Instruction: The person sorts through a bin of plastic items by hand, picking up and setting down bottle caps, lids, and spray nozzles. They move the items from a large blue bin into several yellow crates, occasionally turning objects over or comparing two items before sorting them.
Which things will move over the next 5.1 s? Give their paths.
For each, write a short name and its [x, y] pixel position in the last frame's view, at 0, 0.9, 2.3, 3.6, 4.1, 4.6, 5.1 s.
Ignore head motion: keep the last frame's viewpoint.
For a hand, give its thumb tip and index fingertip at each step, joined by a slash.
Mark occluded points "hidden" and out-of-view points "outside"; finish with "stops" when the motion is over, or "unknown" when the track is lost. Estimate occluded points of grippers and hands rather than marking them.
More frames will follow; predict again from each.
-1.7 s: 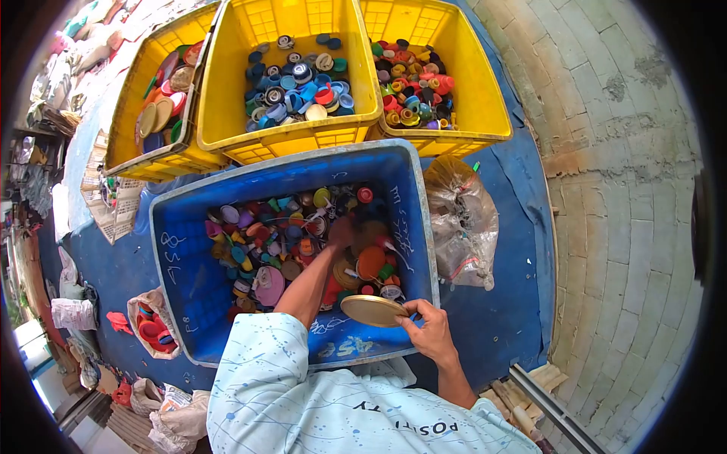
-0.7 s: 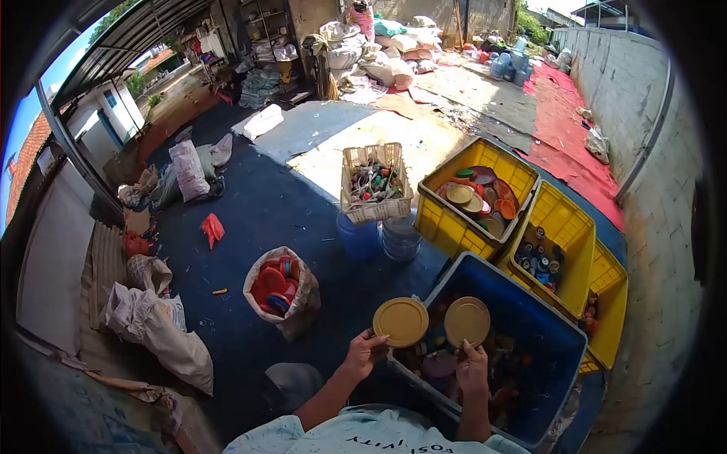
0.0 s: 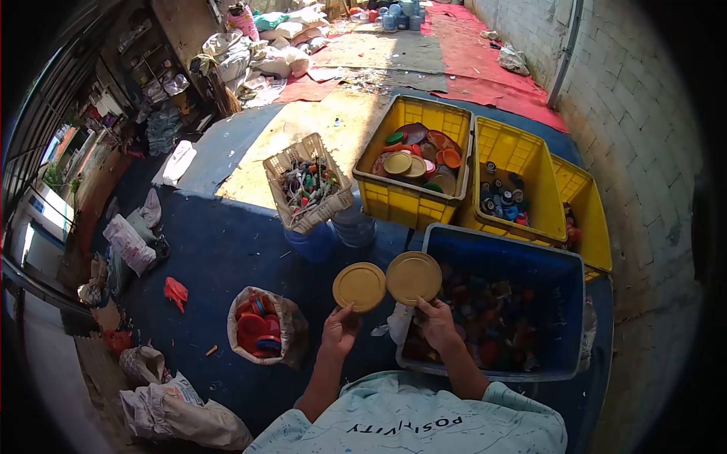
large gold lid: [413, 278] [439, 177] [442, 186] stops
large gold lid: [359, 287] [394, 163] [386, 169] stops
pink plastic lid: [447, 336] [447, 336] [447, 336] [457, 327] [460, 280] [459, 283] [474, 286]
small orange lid: hidden hidden [467, 350] [467, 350] [467, 350] [463, 347] [508, 301]
left hand: [350, 305]/[349, 298] [378, 171]/[382, 176] [444, 313]/[448, 317] [449, 320]/[448, 323] [454, 289]/[451, 292] [451, 296]/[452, 297] [466, 302]/[464, 302]
right hand: [422, 297]/[419, 298] [423, 191]/[421, 193] [508, 331]/[508, 327] [521, 331]/[523, 328] [481, 345]/[480, 341] [459, 348]/[466, 350] [514, 308]/[512, 306]

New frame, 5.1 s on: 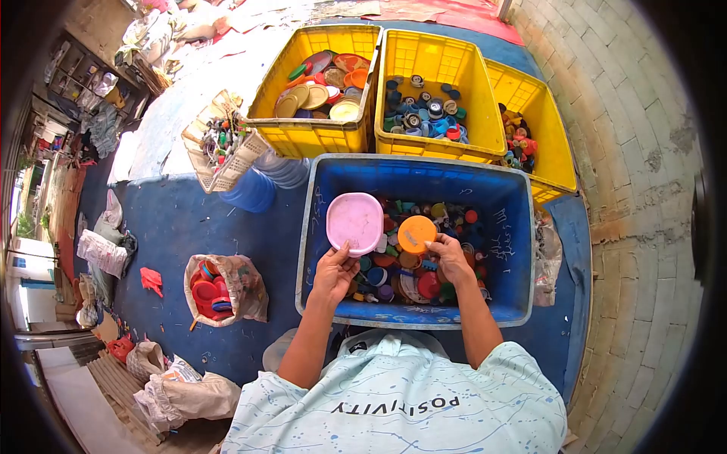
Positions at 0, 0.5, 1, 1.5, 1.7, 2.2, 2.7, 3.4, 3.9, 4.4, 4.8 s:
pink plastic lid: [354, 224] [372, 249] [345, 249] [219, 227] [187, 215] [217, 161] [257, 72] [289, 20] hidden hidden hidden
small orange lid: [417, 234] [432, 239] [400, 245] [242, 220] [203, 213] [244, 162] [289, 81] [316, 25] hidden hidden hidden
left hand: [345, 244]/[347, 243] [359, 268]/[356, 262] [335, 266]/[336, 262] [223, 243]/[226, 242] [191, 231]/[193, 231] [216, 175]/[218, 176] [251, 88]/[254, 89] [282, 44]/[285, 49] [305, 95]/[298, 100] [311, 176]/[319, 172] [352, 213]/[354, 219]
right hand: [427, 242]/[428, 238] [443, 257]/[436, 249] [412, 260]/[410, 247] [253, 234]/[263, 223] [210, 221]/[225, 211] [246, 173]/[262, 168] [287, 92]/[304, 92] [307, 48]/[328, 55] [285, 122]/[301, 124] [266, 310]/[280, 315] [321, 354]/[335, 356]

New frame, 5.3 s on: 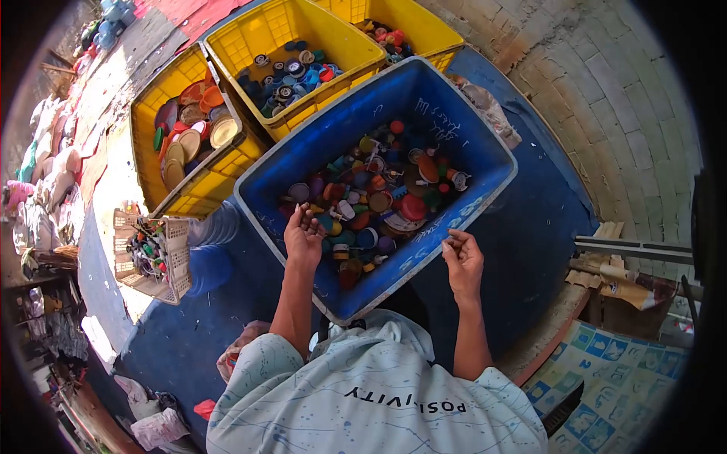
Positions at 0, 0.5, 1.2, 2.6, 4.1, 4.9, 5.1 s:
white oval cap: hidden [343, 211] [343, 211] [392, 168] [480, 99] [447, 8] hidden
purple cap: hidden hidden hidden [323, 198] [406, 137] [399, 30] [392, 60]
left hand: [298, 206]/[305, 207] [309, 242]/[313, 239] [334, 270]/[336, 266] [328, 182]/[308, 174] [435, 84]/[444, 81] [408, 10]/[421, 30] [386, 68]/[393, 67]
right hand: [445, 244]/[448, 232] [373, 187]/[368, 178] [351, 218]/[333, 199] [391, 170]/[387, 160] [494, 103]/[474, 89] [474, 28]/[464, 28] [488, 65]/[479, 62]

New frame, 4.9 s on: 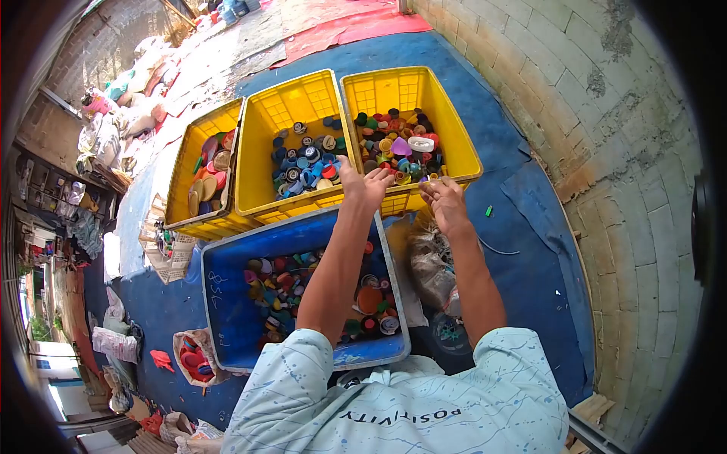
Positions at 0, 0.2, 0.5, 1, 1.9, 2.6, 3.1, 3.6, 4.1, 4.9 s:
purple cap: [401, 146] [380, 181] [380, 181] [380, 181] [380, 181] [380, 181] [380, 181] hidden hidden hidden
large orange lid with tab: [369, 299] [369, 299] [369, 299] [368, 300] [332, 286] [359, 313] [354, 277] [267, 315] [237, 323] [221, 199]
round white lid: hidden hidden hidden hidden [297, 257] [325, 255] [294, 280] [226, 346] [205, 340] [192, 202]
left hand: [339, 157]/[372, 173] [296, 220]/[312, 217] [272, 280]/[279, 285] [274, 298]/[280, 301] [299, 295]/[301, 294] [330, 260]/[332, 263] [289, 294]/[291, 294] [210, 365]/[213, 364] [184, 362]/[186, 361] [148, 234]/[154, 233]
right hand: [434, 182]/[436, 174] [429, 236]/[436, 223] [369, 281]/[369, 270] [362, 290]/[359, 287] [333, 288]/[331, 281] [360, 319]/[358, 311] [341, 298]/[347, 287] [237, 353]/[240, 343] [200, 360]/[202, 349] [171, 233]/[174, 230]

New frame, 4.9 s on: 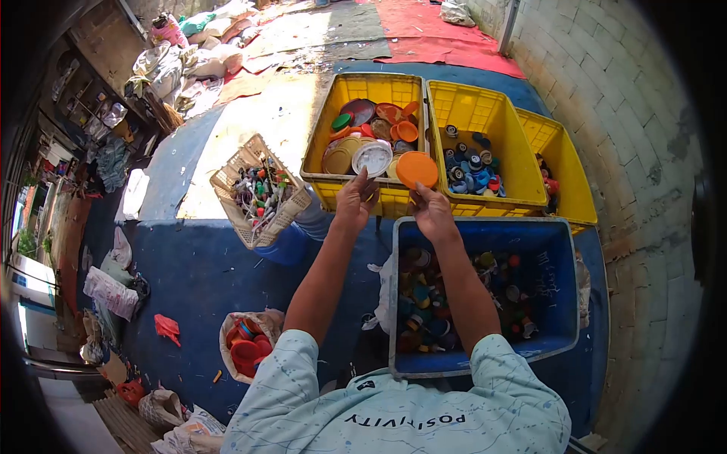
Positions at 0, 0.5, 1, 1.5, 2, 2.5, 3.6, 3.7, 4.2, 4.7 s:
light blue cap: hidden hidden hidden hidden hidden [455, 297] [459, 284] [470, 279] [505, 284] [531, 170]
navy and white cap: hidden hidden hidden hidden hidden [488, 311] [492, 291] [514, 290] [534, 295] [558, 178]
left hand: [363, 169]/[366, 174] [343, 246]/[351, 249] [408, 263]/[413, 267] [446, 316]/[434, 312] [449, 318]/[434, 319] [457, 292]/[443, 291] [446, 284]/[448, 282] [460, 279]/[462, 276] [500, 286]/[500, 284] [519, 188]/[517, 187]
right hand: [419, 184]/[420, 181] [465, 280]/[470, 278] [499, 290]/[502, 287] [513, 301]/[513, 296] [519, 317]/[521, 312] [489, 314]/[486, 307] [500, 295]/[495, 291] [526, 296]/[521, 293] [535, 302]/[533, 300] [565, 203]/[565, 195]

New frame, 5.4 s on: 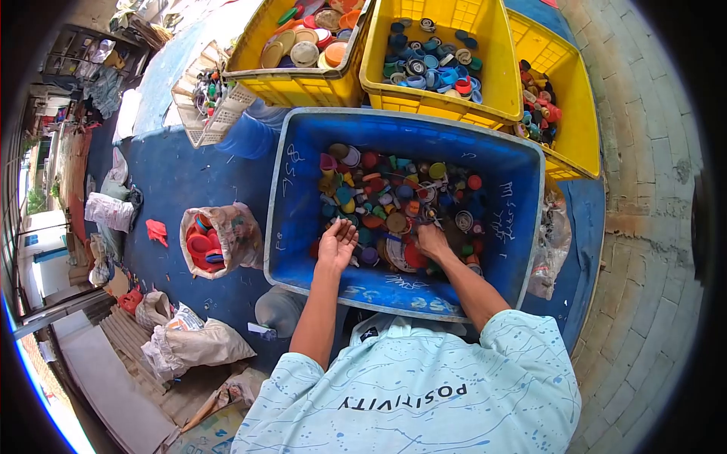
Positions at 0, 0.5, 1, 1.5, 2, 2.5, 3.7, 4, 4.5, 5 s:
small bronze jar lid: [396, 222] [396, 222] [400, 211] [413, 194] [410, 205] [419, 218] [346, 275] [269, 346] [217, 343] [183, 247]
small gold jar lid: [338, 151] [338, 151] [338, 151] [338, 151] [337, 152] [336, 152] [296, 333] [260, 361] [216, 354] [181, 266]
left hand: [337, 219]/[343, 222] [331, 217]/[336, 219] [334, 190]/[339, 190] [336, 149]/[339, 147] [335, 141]/[336, 144] [343, 141]/[345, 142] [284, 344]/[290, 336] [253, 369]/[258, 363] [211, 358]/[212, 347] [174, 268]/[178, 261]
right hand: [416, 238]/[418, 235] [400, 228]/[399, 210] [389, 217]/[400, 199] [420, 194]/[415, 182] [414, 205]/[412, 191] [425, 219]/[423, 204] [353, 289]/[339, 275] [265, 364]/[257, 347] [210, 356]/[208, 344] [174, 249]/[175, 245]

